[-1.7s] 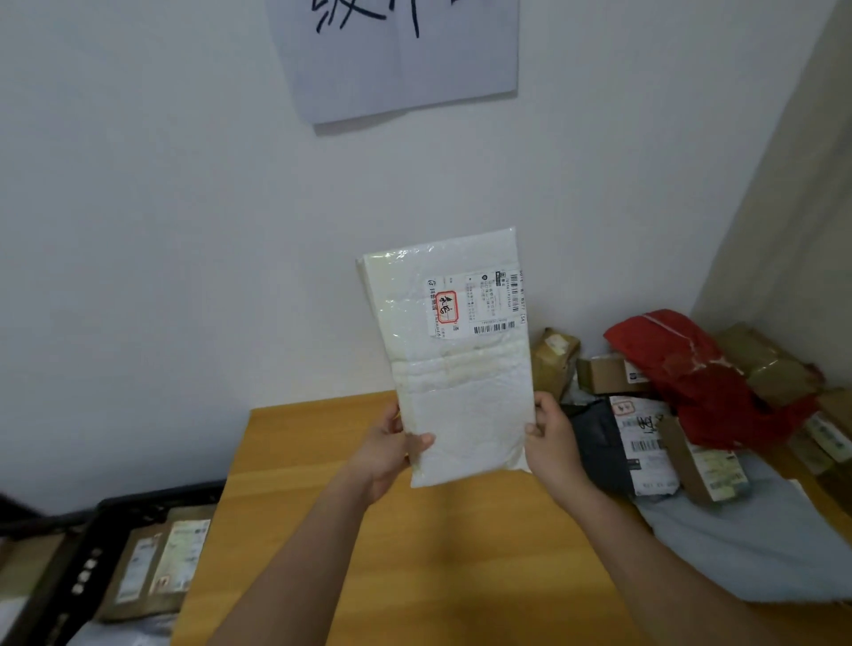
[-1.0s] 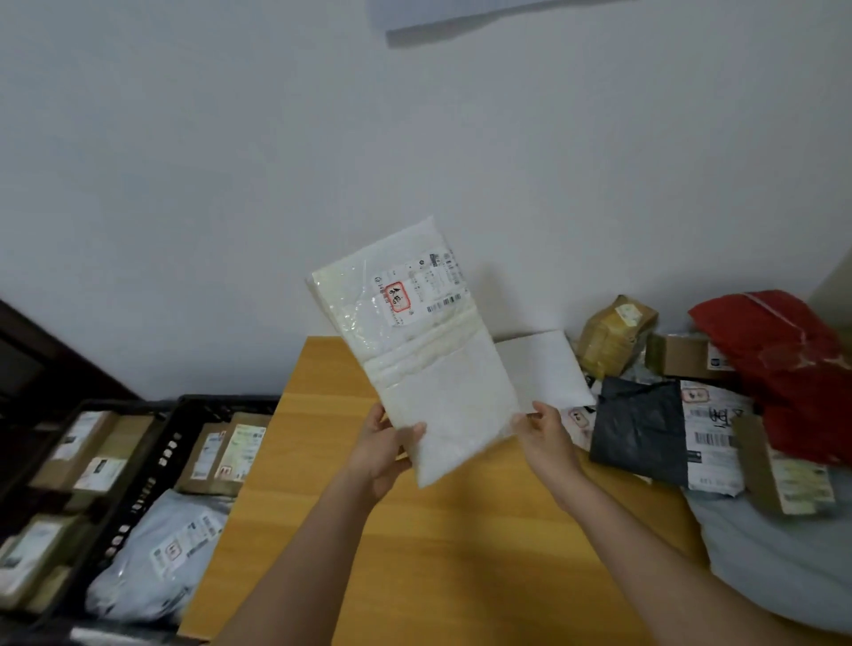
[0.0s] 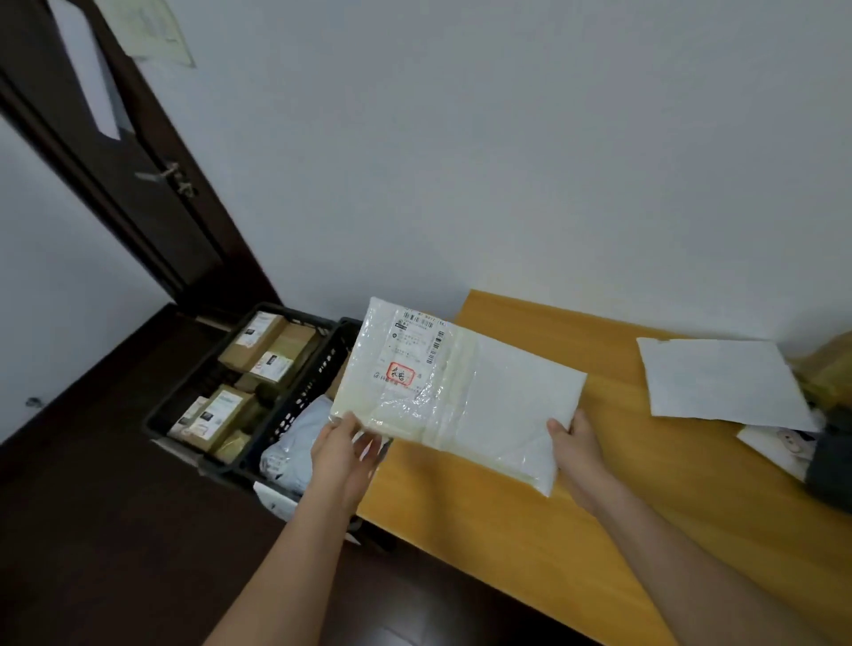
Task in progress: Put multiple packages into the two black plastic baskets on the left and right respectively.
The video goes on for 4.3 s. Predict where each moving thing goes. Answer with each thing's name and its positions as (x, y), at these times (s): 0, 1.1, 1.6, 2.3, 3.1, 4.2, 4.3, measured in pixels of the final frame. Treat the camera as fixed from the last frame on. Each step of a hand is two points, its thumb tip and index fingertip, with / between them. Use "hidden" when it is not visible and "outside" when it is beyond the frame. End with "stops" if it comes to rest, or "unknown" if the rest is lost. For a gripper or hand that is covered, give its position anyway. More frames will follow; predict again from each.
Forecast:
white padded mailer: (459, 394) (284, 401) (313, 425) (321, 443) (333, 460) (328, 449) (328, 449)
left hand: (362, 419)/(363, 420) (193, 429)/(195, 416) (236, 425)/(243, 419) (294, 451)/(323, 412) (301, 475)/(332, 433) (372, 404)/(391, 356) (395, 410)/(415, 361)
right hand: (552, 418)/(550, 405) (352, 411)/(367, 386) (348, 444)/(372, 434) (333, 475)/(352, 423) (340, 489)/(354, 440) (397, 421)/(421, 369) (418, 431)/(448, 378)

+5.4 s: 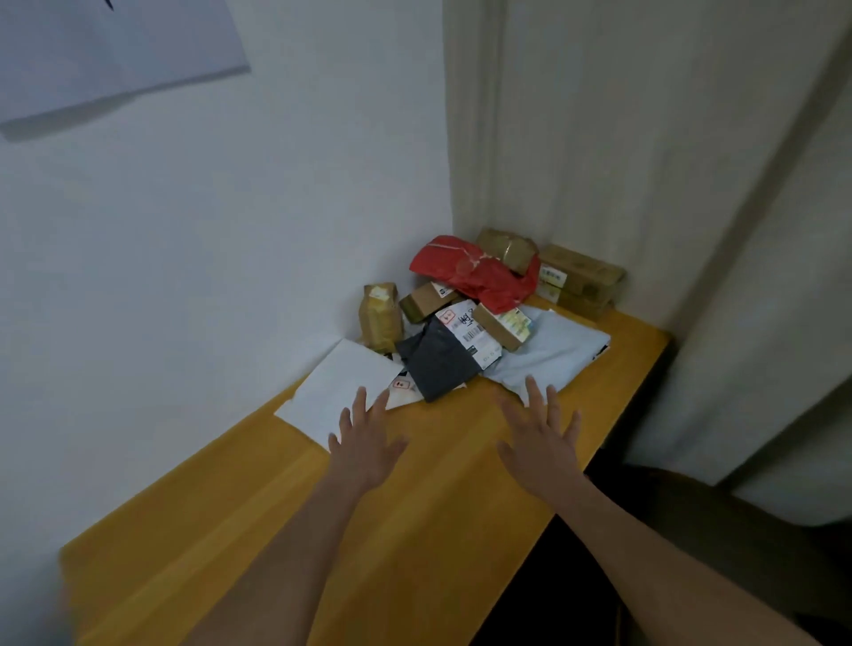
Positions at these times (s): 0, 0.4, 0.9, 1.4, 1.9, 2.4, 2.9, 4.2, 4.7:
red plastic mailer bag: (473, 272) (473, 272) (473, 272) (473, 272) (418, 241) (419, 205) (423, 215) (369, 141) (407, 133)
left hand: (407, 432)/(384, 388) (426, 389)/(406, 354) (436, 344)/(409, 323) (426, 309)/(398, 284) (408, 250)/(380, 217) (399, 212)/(356, 157) (380, 159)/(335, 150) (351, 161)/(347, 173) (391, 158)/(377, 182)
right hand: (495, 436)/(499, 384) (502, 396)/(500, 350) (482, 318)/(472, 282) (469, 297)/(473, 271) (446, 249)/(436, 223) (449, 176)/(430, 158) (459, 119)/(447, 101) (455, 127)/(433, 163) (456, 152)/(449, 140)

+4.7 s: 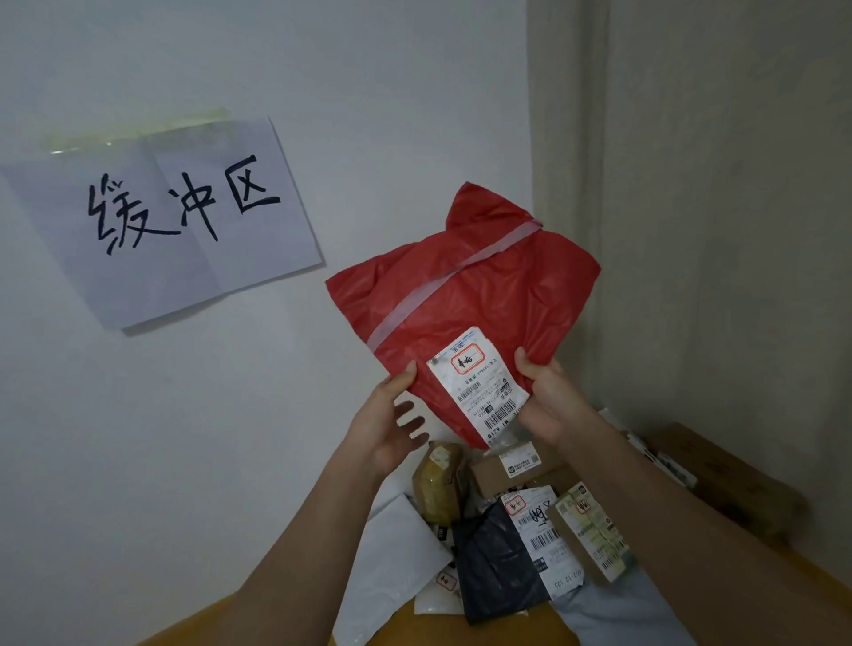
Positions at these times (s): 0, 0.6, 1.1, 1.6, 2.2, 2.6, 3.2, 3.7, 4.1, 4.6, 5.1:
red plastic mailer bag: (469, 313) (451, 353) (377, 470) (305, 593) outside outside outside outside outside outside outside
left hand: (421, 366)/(416, 377) (380, 390)/(385, 382) (280, 498)/(296, 493) (197, 644)/(195, 643) outside outside unknown
right hand: (508, 352)/(504, 335) (507, 371)/(514, 361) (430, 451)/(441, 456) (375, 494)/(377, 532) (316, 644)/(279, 621) outside outside outside outside outside outside

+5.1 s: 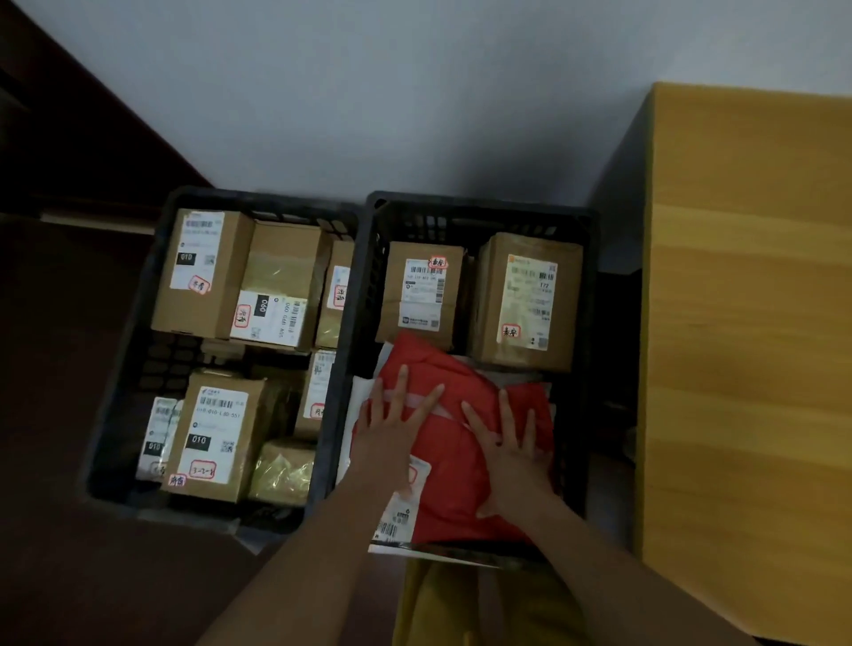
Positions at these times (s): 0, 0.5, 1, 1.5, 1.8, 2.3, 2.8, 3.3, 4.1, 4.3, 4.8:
red plastic mailer bag: (450, 446) (446, 430) (446, 430) (459, 450) (514, 476) stops
left hand: (415, 486)/(437, 380) (417, 452)/(430, 371) (414, 460)/(431, 370) (413, 460)/(440, 373) (501, 451)/(542, 325) outside outside outside outside outside outside
right hand: (474, 517)/(469, 401) (463, 498)/(459, 388) (466, 496)/(456, 385) (521, 469)/(495, 385) (582, 476)/(636, 368) outside outside outside outside outside outside

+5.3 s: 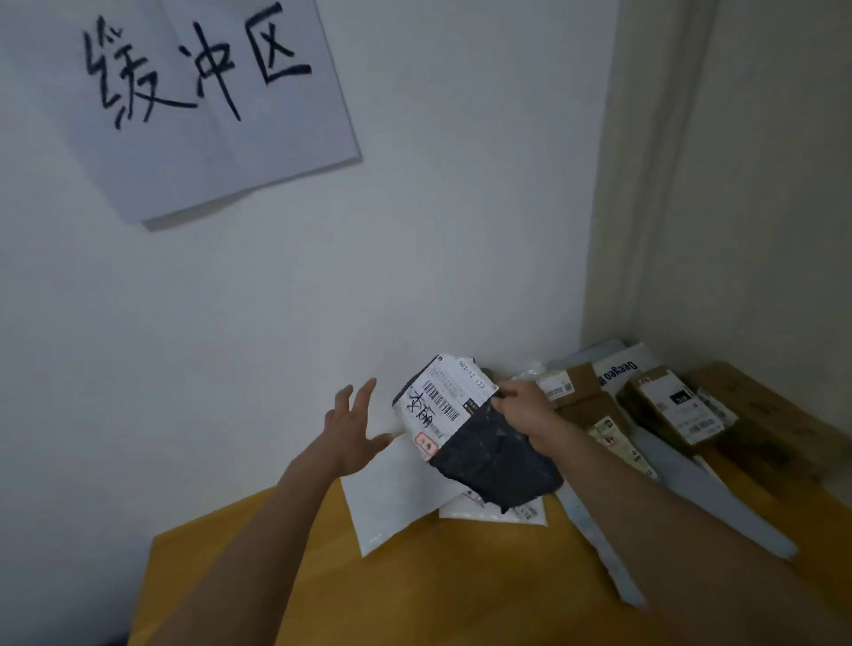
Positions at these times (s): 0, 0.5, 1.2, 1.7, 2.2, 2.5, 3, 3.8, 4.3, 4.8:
black plastic mailer with white label: (477, 433) (468, 389) (415, 318) (398, 313) (378, 342) (378, 379) (305, 471) outside outside outside
left hand: (393, 433)/(371, 377) (415, 365)/(425, 364) (360, 308)/(376, 298) (316, 321)/(334, 315) (286, 358)/(301, 347) (292, 438)/(299, 426) (218, 547)/(225, 518) outside unknown
right hand: (491, 399)/(480, 393) (476, 323)/(480, 346) (466, 309)/(466, 317) (477, 314)/(472, 302) (456, 337)/(451, 322) (446, 380)/(441, 373) (372, 452)/(376, 433) (197, 633)/(183, 610) outside outside

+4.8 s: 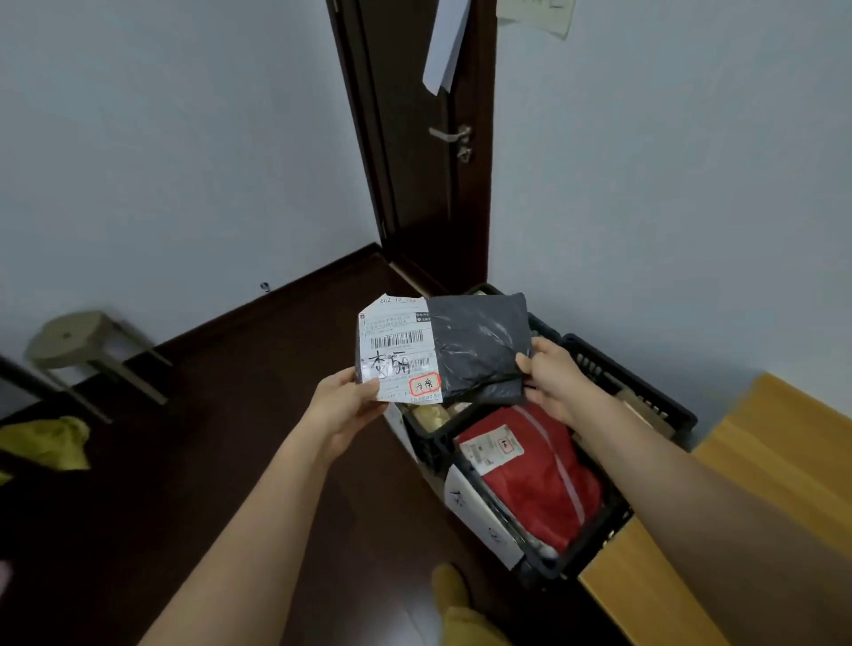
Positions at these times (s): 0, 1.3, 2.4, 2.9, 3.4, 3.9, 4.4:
black plastic mailer with white label: (443, 349) (414, 231) (466, 327) (457, 341) (452, 345) (448, 351) (451, 357)
left hand: (382, 386)/(387, 371) (364, 237)/(371, 226) (438, 316)/(443, 313) (431, 326)/(435, 319) (429, 330)/(442, 309) (424, 330)/(429, 332) (434, 335)/(435, 340)
right hand: (517, 358)/(510, 340) (429, 249)/(453, 246) (487, 352)/(489, 346) (478, 370)/(479, 358) (469, 375)/(482, 366) (465, 371)/(463, 368) (470, 378)/(468, 377)

